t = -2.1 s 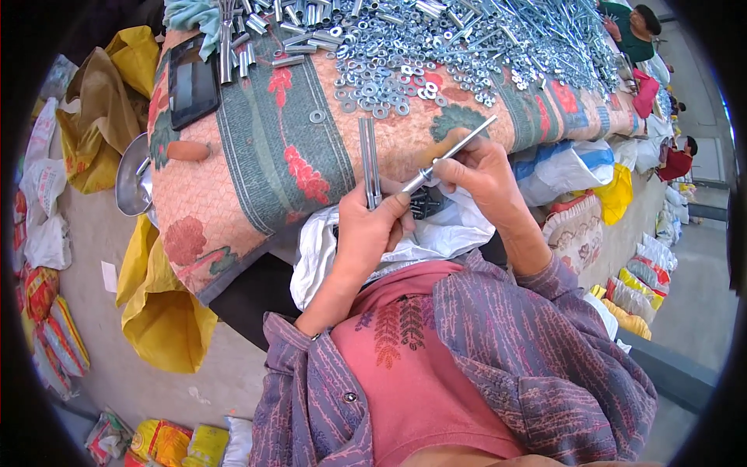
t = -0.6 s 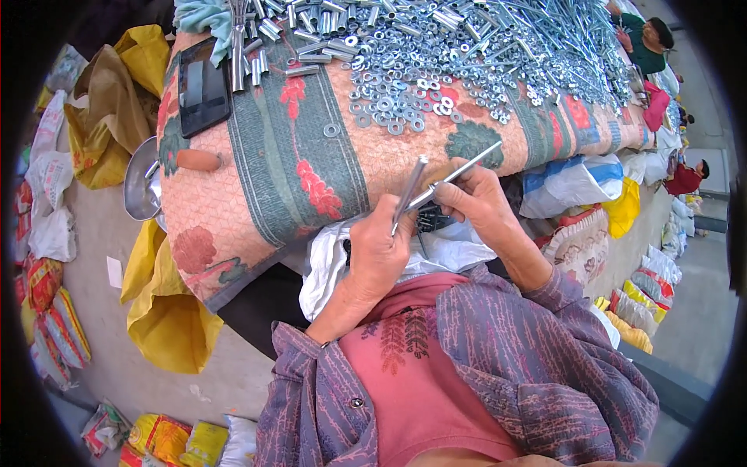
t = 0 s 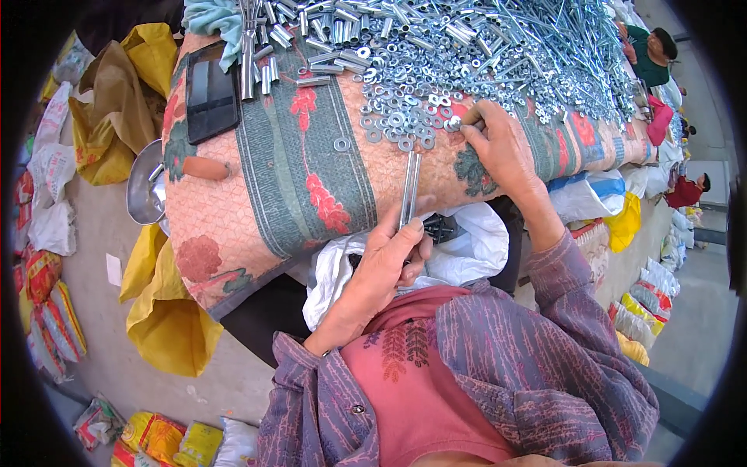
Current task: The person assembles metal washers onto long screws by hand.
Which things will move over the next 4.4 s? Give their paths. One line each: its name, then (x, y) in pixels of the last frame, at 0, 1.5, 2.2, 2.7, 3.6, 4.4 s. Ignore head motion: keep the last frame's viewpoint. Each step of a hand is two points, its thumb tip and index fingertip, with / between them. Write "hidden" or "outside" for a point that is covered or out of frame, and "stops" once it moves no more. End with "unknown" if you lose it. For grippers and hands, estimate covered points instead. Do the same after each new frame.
long screw with sleeve: (414, 191) (420, 192) (423, 195) (428, 198) (425, 194) (434, 206)
flat metal washer: hidden hidden (458, 102) (450, 160) (413, 215) (423, 225)
left hand: (415, 221)/(429, 208) (409, 222)/(420, 222) (411, 222)/(420, 222) (417, 225)/(419, 227) (411, 224)/(417, 225) (420, 232)/(426, 233)
right hand: (467, 130)/(471, 120) (454, 101)/(453, 96) (469, 107)/(465, 97) (451, 156)/(447, 154) (466, 117)/(462, 102) (459, 180)/(458, 166)

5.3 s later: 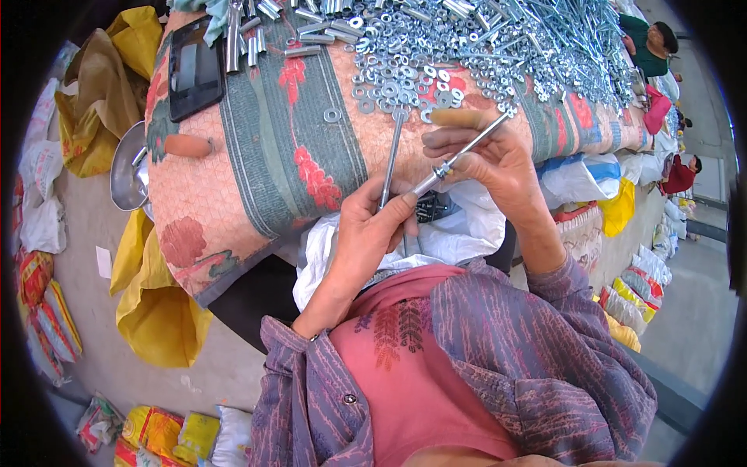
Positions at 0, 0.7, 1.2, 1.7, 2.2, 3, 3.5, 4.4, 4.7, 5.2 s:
long screw with sleeve: (458, 155) (446, 151) (441, 149) (450, 154) hidden hidden hidden hidden hidden hidden
long screw with sleeve: (391, 163) (378, 161) (382, 162) (385, 159) (418, 168) (414, 167) (426, 177) (428, 183) (425, 176) (430, 170)
flat metal washer: (440, 173) (424, 172) (422, 170) (426, 175) hidden hidden hidden hidden hidden hidden
small metal nut: (446, 167) (434, 162) (426, 163) (431, 170) hidden hidden hidden hidden hidden hidden
flat metal washer: hidden hidden hidden hidden hidden (445, 131) (454, 152) (446, 163) (407, 200) (414, 196)
left hand: (410, 196)/(412, 198) (410, 199)/(404, 200) (416, 201)/(410, 203) (412, 200)/(405, 203) (413, 201)/(410, 200) (403, 198)/(405, 196) (410, 208)/(409, 205) (406, 213)/(414, 212) (404, 209)/(404, 211) (413, 204)/(413, 206)
right hand: (453, 161)/(443, 127) (468, 154)/(450, 127) (472, 145)/(445, 135) (456, 182)/(447, 170) (463, 161)/(454, 152) (455, 122)/(447, 120) (459, 140)/(450, 137) (454, 147)/(435, 152) (479, 121)/(474, 104) (495, 98)/(495, 97)

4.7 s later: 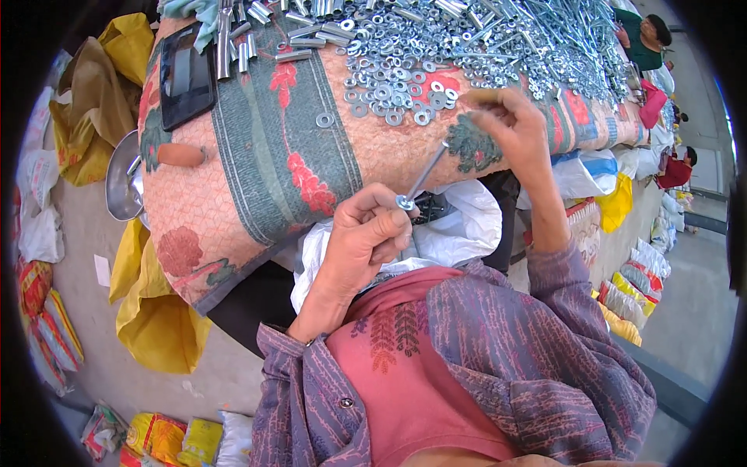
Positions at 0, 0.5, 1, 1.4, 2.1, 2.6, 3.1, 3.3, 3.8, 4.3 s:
long screw with sleeve: (423, 179) (427, 172) (446, 193) (465, 177) (474, 189) (485, 183) (481, 170) (463, 165) hidden hidden
flat metal washer: (405, 203) (411, 198) (425, 217) (433, 207) (436, 211) (449, 206) (447, 200) (431, 191) hidden hidden
small metal nut: hidden (483, 100) (464, 147) (442, 200) (448, 206) (459, 202) (454, 194) (437, 187) hidden hidden
left hand: (402, 212)/(402, 214) (411, 207)/(410, 208) (423, 225)/(419, 227) (416, 213)/(431, 219) (424, 217)/(424, 233) (424, 202)/(425, 222) (433, 194)/(434, 217) (426, 202)/(415, 209) (363, 141)/(352, 137) (360, 144)/(354, 138)
right hand: (475, 122)/(470, 105) (491, 98)/(491, 96) (458, 183)/(460, 159) (457, 190)/(452, 177) (476, 175)/(458, 161) (501, 161)/(464, 142) (465, 184)/(446, 172) (449, 184)/(438, 182) (512, 58)/(493, 19) (490, 42)/(477, 17)

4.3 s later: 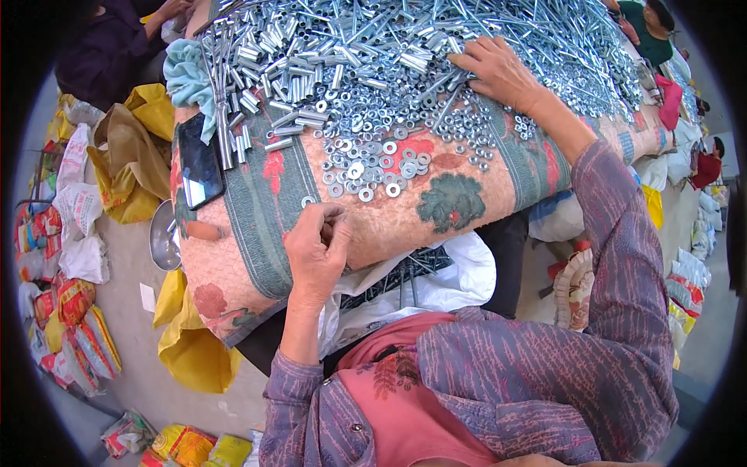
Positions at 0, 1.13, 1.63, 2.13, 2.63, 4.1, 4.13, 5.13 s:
bunch of long screws: (445, 84) (428, 77) (411, 89) (444, 117) (458, 118) (380, 158) (380, 159) (365, 146)
left hand: (344, 218)/(338, 213) (361, 201)/(357, 195) (390, 113)/(372, 116) (421, 147)/(419, 150) (448, 158)/(435, 145) (337, 174)/(338, 165) (336, 175)/(337, 166) (348, 185)/(347, 189)
right hand: (475, 81)/(453, 58) (459, 59)/(460, 51) (435, 84)/(435, 65) (466, 47)/(446, 49) (467, 56)/(438, 75) (398, 174)/(394, 167) (399, 175)/(395, 168) (363, 151)/(360, 166)

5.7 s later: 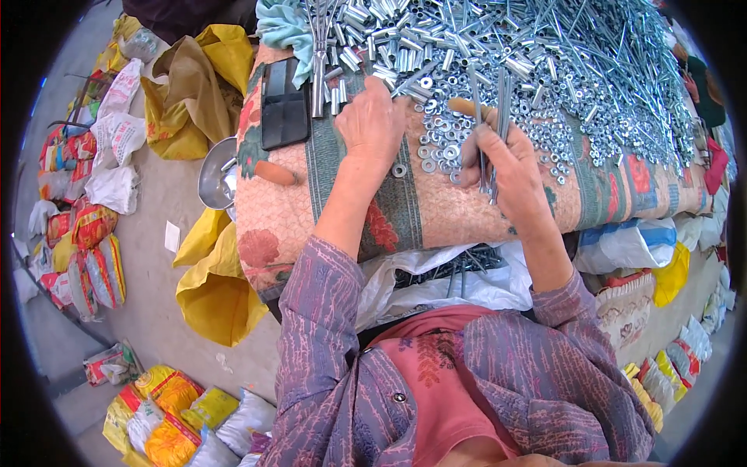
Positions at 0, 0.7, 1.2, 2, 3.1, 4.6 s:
bunch of long screws: (495, 126) (507, 136) (489, 147) (512, 112) (487, 127) (408, 87)
left hand: (391, 97)/(375, 96) (386, 104)/(382, 103) (421, 149)/(423, 140) (409, 135)/(420, 140) (417, 96)/(396, 96) (431, 102)/(435, 107)
right hand: (486, 125)/(460, 115) (491, 146)/(477, 129) (478, 165)/(460, 140) (494, 120)/(473, 135) (486, 119)/(473, 126) (521, 95)/(500, 77)

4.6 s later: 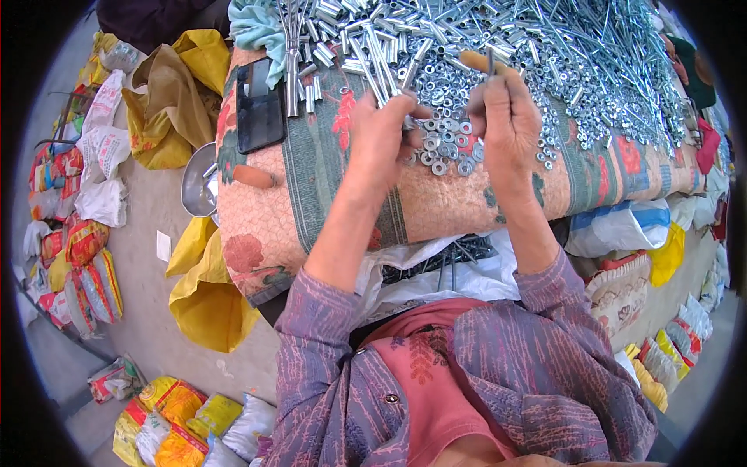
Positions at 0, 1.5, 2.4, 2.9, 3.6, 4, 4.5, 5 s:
bunch of long screws: (381, 79) (346, 142) (394, 170) (424, 184) (414, 183) (418, 181) (426, 183) (440, 192)
left hand: (406, 93)/(410, 98) (373, 154)/(374, 155) (422, 192)/(423, 188) (446, 215)/(446, 211) (432, 212)/(436, 206) (436, 213)/(440, 209) (442, 214)/(446, 210) (454, 227)/(457, 222)
right hand: (499, 79)/(476, 62) (463, 163)/(428, 153) (510, 150)/(512, 141) (510, 157)/(512, 150) (496, 116)/(493, 108) (523, 136)/(520, 130) (496, 116)/(491, 110) (494, 115)/(493, 109)

